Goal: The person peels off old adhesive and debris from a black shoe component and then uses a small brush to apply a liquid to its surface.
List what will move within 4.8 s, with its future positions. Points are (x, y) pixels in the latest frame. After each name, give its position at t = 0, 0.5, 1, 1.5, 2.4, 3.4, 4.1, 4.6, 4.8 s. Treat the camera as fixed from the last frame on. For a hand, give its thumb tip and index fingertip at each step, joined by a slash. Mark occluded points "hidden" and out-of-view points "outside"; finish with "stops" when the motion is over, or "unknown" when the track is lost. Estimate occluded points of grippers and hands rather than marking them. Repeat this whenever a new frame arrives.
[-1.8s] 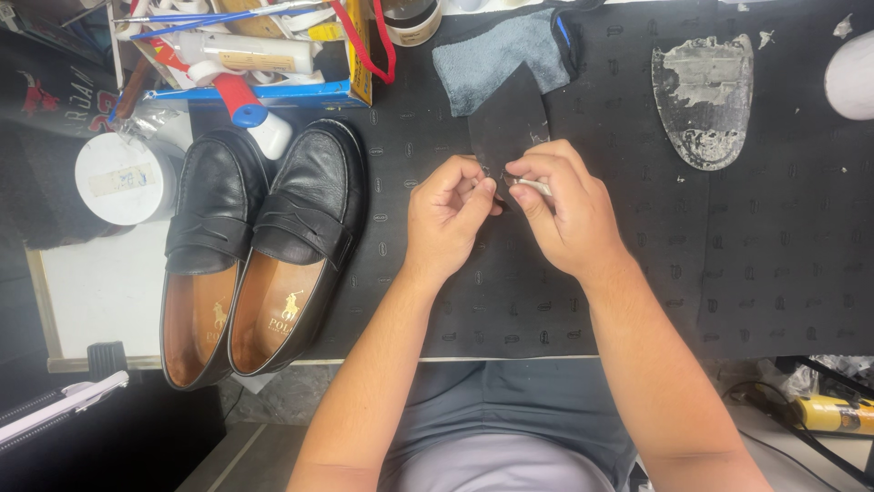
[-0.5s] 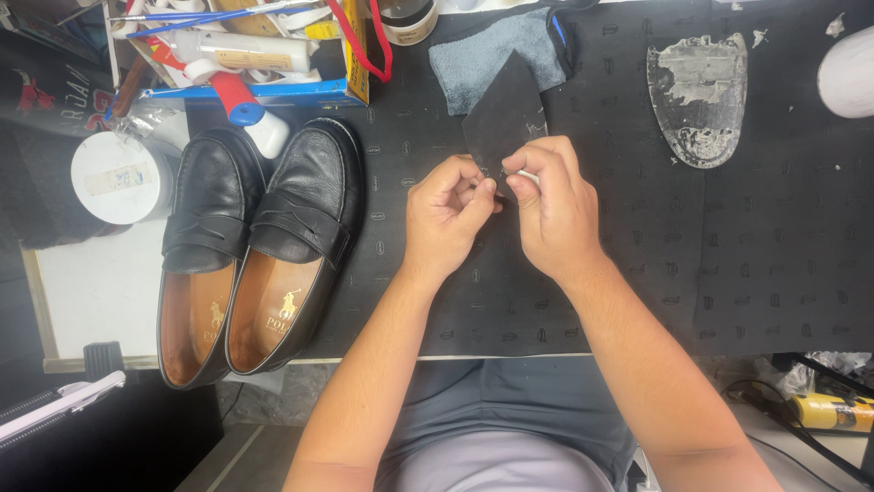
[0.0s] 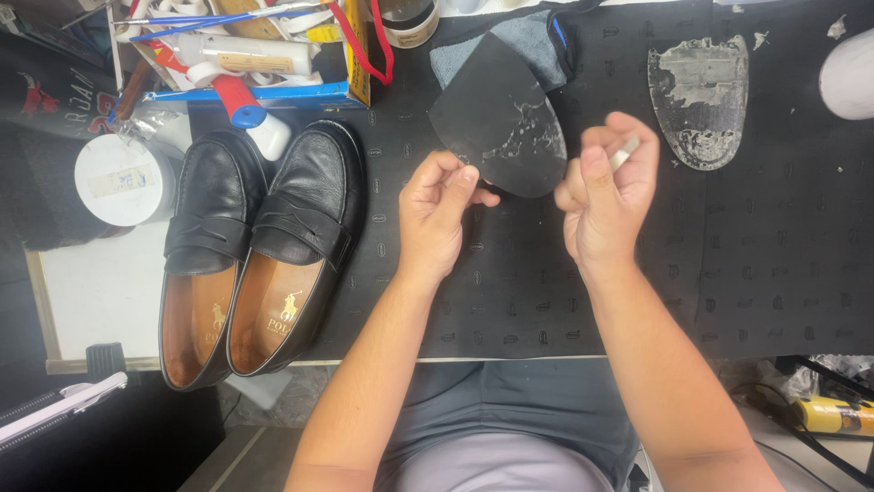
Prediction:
black rubber half-sole: (500, 119) (527, 130) (522, 139) (536, 143) (487, 153) (481, 150) stops
small white-handled scraper: (621, 154) hidden hidden hidden (565, 166) hidden (526, 175) stops
left hand: (471, 169)/(473, 176) (503, 199)/(499, 180) (502, 201)/(499, 188) (500, 215)/(502, 200) (473, 184)/(452, 147) (472, 181)/(478, 171) (487, 191)/(483, 171) stops
right hand: (596, 149)/(615, 123) (539, 176)/(538, 186) (536, 174)/(533, 180) (551, 161)/(547, 177) (541, 173)/(541, 171) (547, 174)/(553, 166) (512, 172)/(517, 158) stops

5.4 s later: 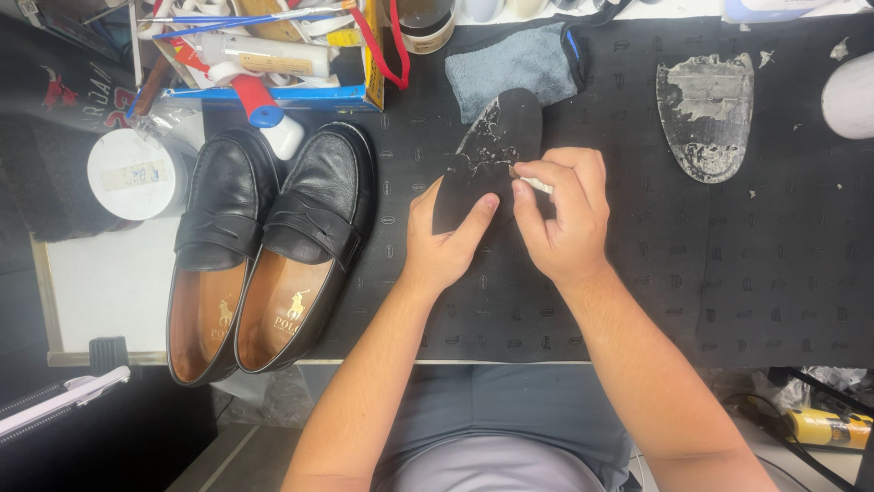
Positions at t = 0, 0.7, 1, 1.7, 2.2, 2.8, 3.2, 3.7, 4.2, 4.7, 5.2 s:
black rubber half-sole: (492, 160) (493, 159) (493, 159) (493, 163) (495, 163) (496, 160) (505, 169) stops
small white-handled scraper: (534, 183) (533, 178) (533, 177) (529, 180) (527, 179) (561, 180) (559, 177) hidden hidden hidden hidden
left hand: (492, 199)/(490, 180) (495, 202)/(493, 185) (496, 202)/(492, 184) (498, 204)/(495, 184) (499, 205)/(496, 186) (498, 198)/(480, 156) (490, 193)/(483, 176) (489, 181)/(486, 177) (489, 187)/(483, 175) (489, 185)/(485, 171) (486, 187)/(477, 181)
right hand: (519, 181)/(524, 168) (521, 179)/(518, 160) (519, 177)/(518, 162) (513, 181)/(514, 164) (516, 176)/(513, 162) (530, 186)/(541, 145) (534, 178)/(530, 165) (524, 179)/(513, 169) (527, 184)/(517, 176) (525, 181)/(517, 175) (520, 182)/(508, 177)

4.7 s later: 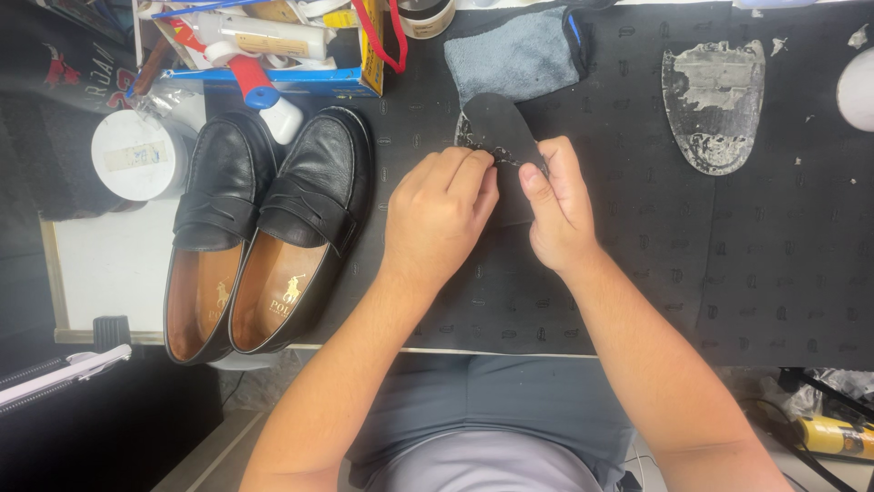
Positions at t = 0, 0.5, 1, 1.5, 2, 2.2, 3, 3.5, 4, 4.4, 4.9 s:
black rubber half-sole: (503, 156) (502, 161) (496, 168) (502, 159) (496, 161) (496, 163) (499, 166) (504, 170) (489, 183) (498, 173) (498, 189)
left hand: (490, 173)/(485, 158) (488, 175)/(479, 168) (474, 172)/(467, 158) (490, 178)/(485, 161) (481, 173)/(476, 160) (482, 179)/(472, 166) (489, 175)/(484, 160) (486, 179)/(483, 158) (431, 135)/(422, 125) (482, 175)/(480, 152) (483, 184)/(479, 161)
right hand: (528, 170)/(520, 164) (522, 171)/(511, 166) (521, 177)/(510, 173) (508, 181)/(505, 155) (505, 180)/(496, 164) (505, 183)/(493, 171) (515, 175)/(501, 166) (516, 172)/(502, 164) (511, 181)/(497, 177) (521, 175)/(506, 157) (500, 194)/(498, 186)

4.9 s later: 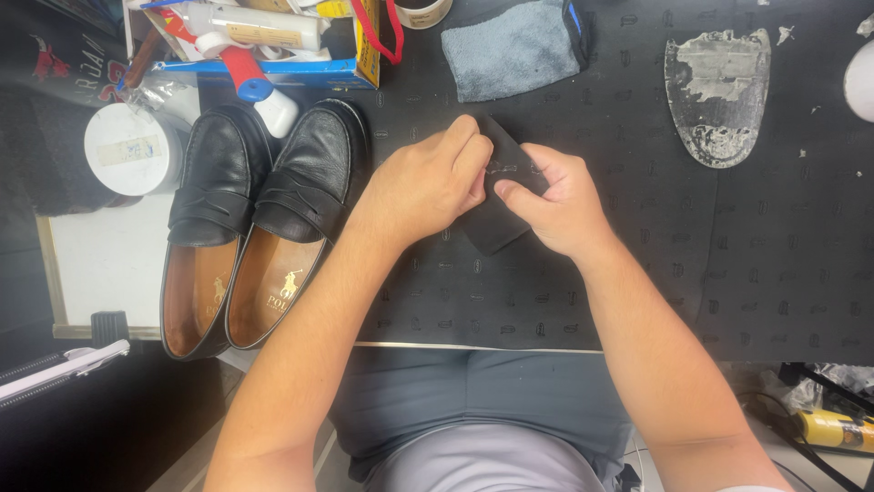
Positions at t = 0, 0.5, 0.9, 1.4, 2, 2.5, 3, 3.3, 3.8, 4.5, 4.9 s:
black rubber half-sole: (497, 182) (493, 194) (497, 191) (503, 195) (499, 199) (505, 199) (491, 217) (500, 202) (492, 147) (534, 133) (536, 140)
left hand: (481, 176)/(477, 153) (460, 145)/(451, 128) (480, 184)/(480, 170) (478, 194)/(469, 177) (475, 195)/(483, 169) (478, 200)/(484, 174) (437, 145)/(432, 139) (461, 173)/(465, 155) (442, 160)/(423, 134) (493, 179)/(481, 152) (485, 174)/(479, 164)
right hand: (499, 187)/(497, 179) (502, 194)/(494, 183) (502, 190)/(496, 173) (496, 206)/(488, 179) (503, 206)/(493, 175) (500, 210)/(490, 178) (495, 233)/(487, 212) (502, 209)/(496, 186) (604, 154)/(520, 129) (523, 177)/(517, 166) (518, 191)/(510, 174)

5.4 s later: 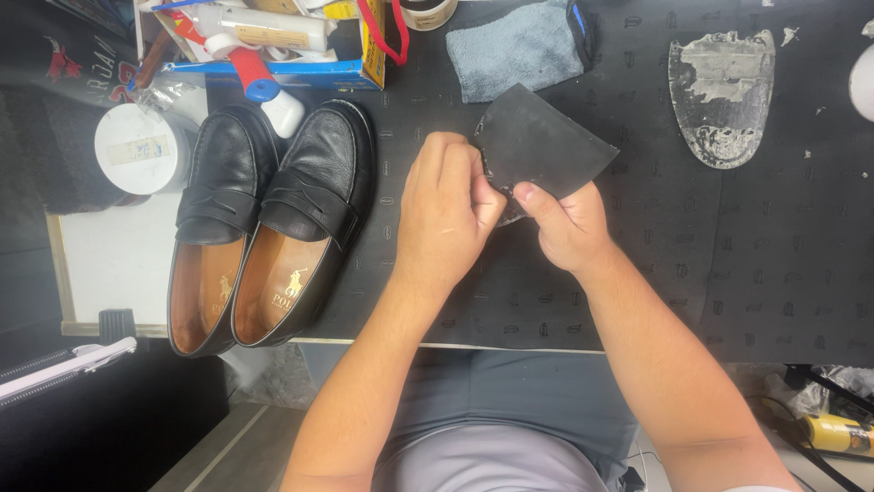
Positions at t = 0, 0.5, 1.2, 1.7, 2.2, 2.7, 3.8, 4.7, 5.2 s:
black rubber half-sole: (538, 150) (551, 139) (548, 151) (545, 161) (556, 166) (561, 155) (557, 165) (523, 193) (518, 200)
left hand: (483, 180)/(475, 166) (460, 175)/(456, 166) (500, 185)/(492, 175) (504, 200)/(493, 187) (490, 194)/(485, 182) (519, 178)/(512, 151) (501, 177)/(481, 171) (491, 194)/(494, 157) (480, 184)/(475, 170)
right hand: (525, 191)/(511, 178) (544, 175)/(531, 171) (533, 188)/(522, 176) (532, 197)/(523, 185) (539, 203)/(526, 175) (548, 191)/(540, 163) (538, 201)/(529, 164) (536, 191)/(520, 170) (520, 203)/(512, 204)

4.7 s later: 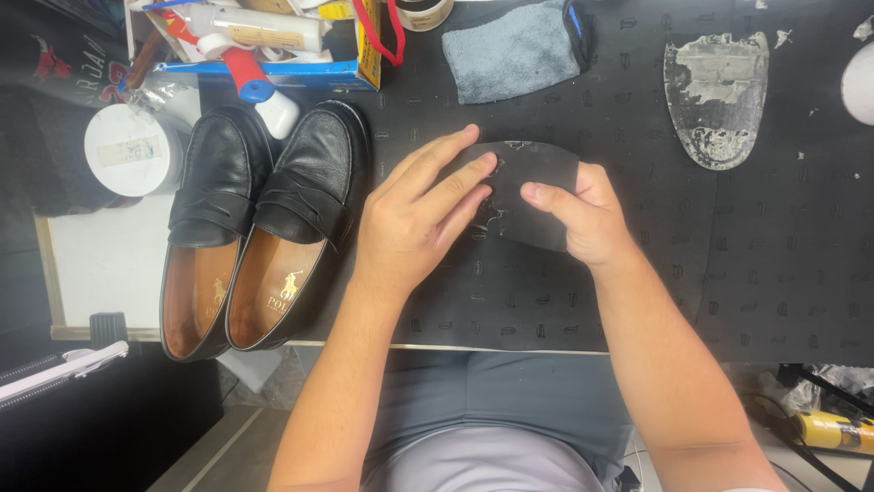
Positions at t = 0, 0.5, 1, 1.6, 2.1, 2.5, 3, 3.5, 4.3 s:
black rubber half-sole: (519, 193) (514, 199) (514, 200) (516, 193) (517, 199) (518, 199) (515, 202) (508, 202) (493, 224)
left hand: (487, 194)/(489, 157) (476, 184)/(470, 170) (473, 189)/(465, 179) (481, 185)/(478, 168) (477, 183)/(471, 171) (480, 177)/(466, 175) (463, 169)/(454, 163) (459, 172)/(457, 170) (409, 146)/(415, 144)
right hand: (532, 191)/(516, 169) (516, 202)/(508, 204) (515, 207)/(499, 199) (526, 192)/(509, 184) (518, 203)/(506, 202) (517, 203)/(497, 187) (525, 204)/(504, 187) (522, 199)/(503, 181) (505, 216)/(482, 202)

